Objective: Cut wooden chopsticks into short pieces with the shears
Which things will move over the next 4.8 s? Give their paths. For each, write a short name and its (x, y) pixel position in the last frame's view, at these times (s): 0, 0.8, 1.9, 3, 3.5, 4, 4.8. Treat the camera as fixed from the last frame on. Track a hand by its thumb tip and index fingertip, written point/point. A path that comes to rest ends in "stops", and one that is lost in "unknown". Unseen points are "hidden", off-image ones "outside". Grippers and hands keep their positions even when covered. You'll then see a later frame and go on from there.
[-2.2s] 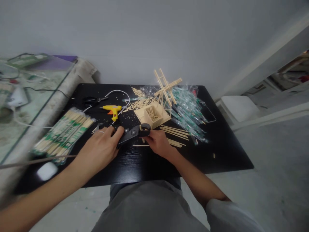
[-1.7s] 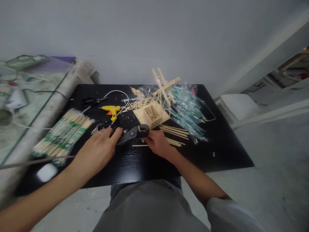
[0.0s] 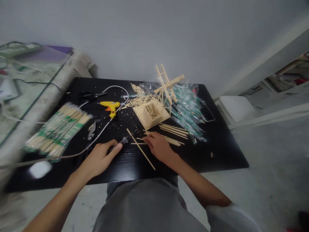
black shears: (121, 142) (128, 145) (130, 145) (126, 146) (133, 133) (131, 123) (130, 122)
wooden chopstick: (141, 150) (148, 153) (149, 157) (152, 167) (158, 170) (160, 163) (161, 156)
left hand: (123, 144)/(118, 153) (132, 146)/(124, 153) (132, 146)/(123, 155) (127, 146)/(118, 158) (141, 143)/(143, 140) (138, 131)/(135, 133) (139, 131)/(137, 132)
right hand: (145, 141)/(142, 141) (140, 144)/(142, 147) (144, 147)/(142, 151) (147, 153)/(145, 135) (145, 159)/(141, 146) (147, 154)/(144, 145) (153, 149)/(151, 144)

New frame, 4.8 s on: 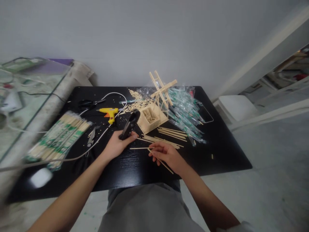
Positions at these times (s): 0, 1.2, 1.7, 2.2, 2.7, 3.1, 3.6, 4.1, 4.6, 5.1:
black shears: (128, 127) (128, 128) (135, 133) (136, 135) (132, 132) (129, 130) (129, 129) (134, 138) (137, 142) (135, 139)
wooden chopstick: (160, 160) (153, 142) (153, 142) (153, 143) (153, 141) (161, 142) (161, 142) hidden hidden hidden
wooden chopstick: (144, 148) (144, 148) (144, 148) (144, 148) (144, 148) (144, 148) (144, 148) (146, 148) (153, 141) (158, 149)
left hand: (137, 136)/(136, 137) (134, 134)/(132, 136) (136, 140)/(136, 138) (137, 140)/(136, 142) (136, 138)/(134, 139) (135, 136)/(134, 136) (134, 135)/(133, 137) (139, 142)/(132, 148) (141, 149)/(138, 151) (139, 142)/(134, 147)
right hand: (151, 153)/(149, 148) (157, 143)/(155, 145) (154, 146)/(152, 146) (152, 147)/(150, 148) (165, 141)/(163, 140) (179, 135)/(177, 136) (155, 151)/(153, 150) (157, 146)/(153, 147) (163, 137)/(166, 134) (157, 131)/(154, 132)

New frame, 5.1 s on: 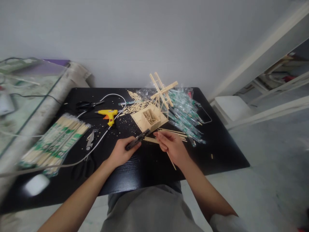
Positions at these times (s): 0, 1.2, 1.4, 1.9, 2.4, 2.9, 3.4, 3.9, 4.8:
wooden chopstick: (167, 152) (157, 142) (157, 142) (157, 143) (157, 142) (157, 142) (155, 142) stops
left hand: (140, 144)/(135, 149) (139, 145)/(139, 143) (139, 145)/(139, 143) (139, 145)/(140, 142) (138, 145)/(139, 145) (135, 146)/(135, 147) (136, 147)/(137, 146) (135, 148)/(136, 148) (135, 148)/(135, 149)
right hand: (159, 133)/(155, 133) (148, 136)/(151, 138) (148, 137)/(151, 139) (148, 136)/(151, 140) (148, 137)/(151, 139) (148, 137)/(150, 140) (148, 138)/(153, 147) (148, 139)/(153, 148) (148, 140)/(148, 147)

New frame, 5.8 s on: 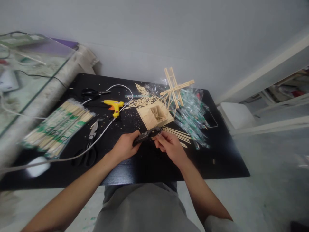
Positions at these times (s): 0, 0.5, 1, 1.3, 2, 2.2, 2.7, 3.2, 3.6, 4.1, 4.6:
black shears: (144, 136) (144, 136) (144, 136) (144, 135) (143, 134) (138, 128) (138, 128) (126, 122) (121, 119) (123, 118) (134, 113)
wooden chopstick: (161, 138) (160, 138) (160, 137) (160, 137) (158, 138) (158, 138) (153, 160) (152, 136) (146, 142) (144, 144) (148, 148)
wooden chopstick: hidden hidden hidden hidden hidden hidden hidden (173, 138) (173, 138) (172, 137) (158, 145)
left hand: (138, 142)/(138, 144) (138, 142)/(140, 141) (139, 142)/(138, 143) (140, 142)/(138, 143) (143, 141)/(138, 145) (144, 136)/(138, 143) (148, 139)/(144, 141) (141, 133)/(138, 132) (137, 127)/(134, 132) (138, 128)/(134, 132) (145, 126)/(141, 128)
right hand: (155, 134)/(154, 141) (154, 135)/(157, 145) (155, 134)/(154, 140) (155, 134)/(155, 141) (156, 133)/(154, 139) (156, 134)/(153, 140) (157, 137)/(157, 136) (171, 139)/(173, 142) (176, 141)/(175, 140) (174, 138)/(170, 138) (155, 147)/(157, 148)

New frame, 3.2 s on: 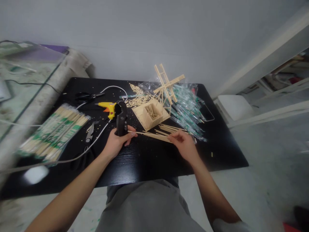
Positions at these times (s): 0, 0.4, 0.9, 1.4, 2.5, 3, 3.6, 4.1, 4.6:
black shears: (121, 122) (116, 120) (117, 119) (128, 113) (133, 129) (135, 128) (136, 129) (119, 132) (121, 134)
wooden chopstick: (148, 134) (142, 141) (141, 142) (144, 146) (143, 136) stops
wooden chopstick: (170, 135) (170, 135) (169, 134) (154, 143) (145, 136) stops
left hand: (136, 132)/(134, 132) (132, 127)/(130, 132) (133, 127)/(130, 132) (139, 125)/(136, 128) (145, 139)/(142, 137) (145, 138)/(142, 136) (142, 136)/(140, 134) (111, 138)/(113, 122) (113, 140)/(114, 125)
right hand: (167, 136)/(170, 139) (174, 137)/(173, 137) (172, 135)/(168, 135) (151, 145)/(153, 146) (141, 143)/(138, 144) (141, 142)/(138, 144) (142, 140)/(139, 140) stops

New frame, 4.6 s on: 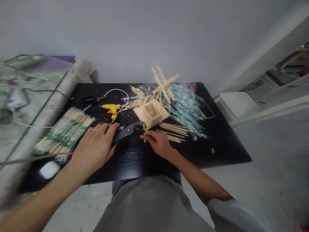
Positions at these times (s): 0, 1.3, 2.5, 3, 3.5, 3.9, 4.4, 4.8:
left hand: (116, 138)/(116, 125) (116, 143)/(114, 134) (111, 149)/(110, 144) (106, 150)/(108, 146) (106, 150)/(109, 147) (108, 148)/(109, 146) (108, 147)/(109, 147) (108, 145)/(110, 145)

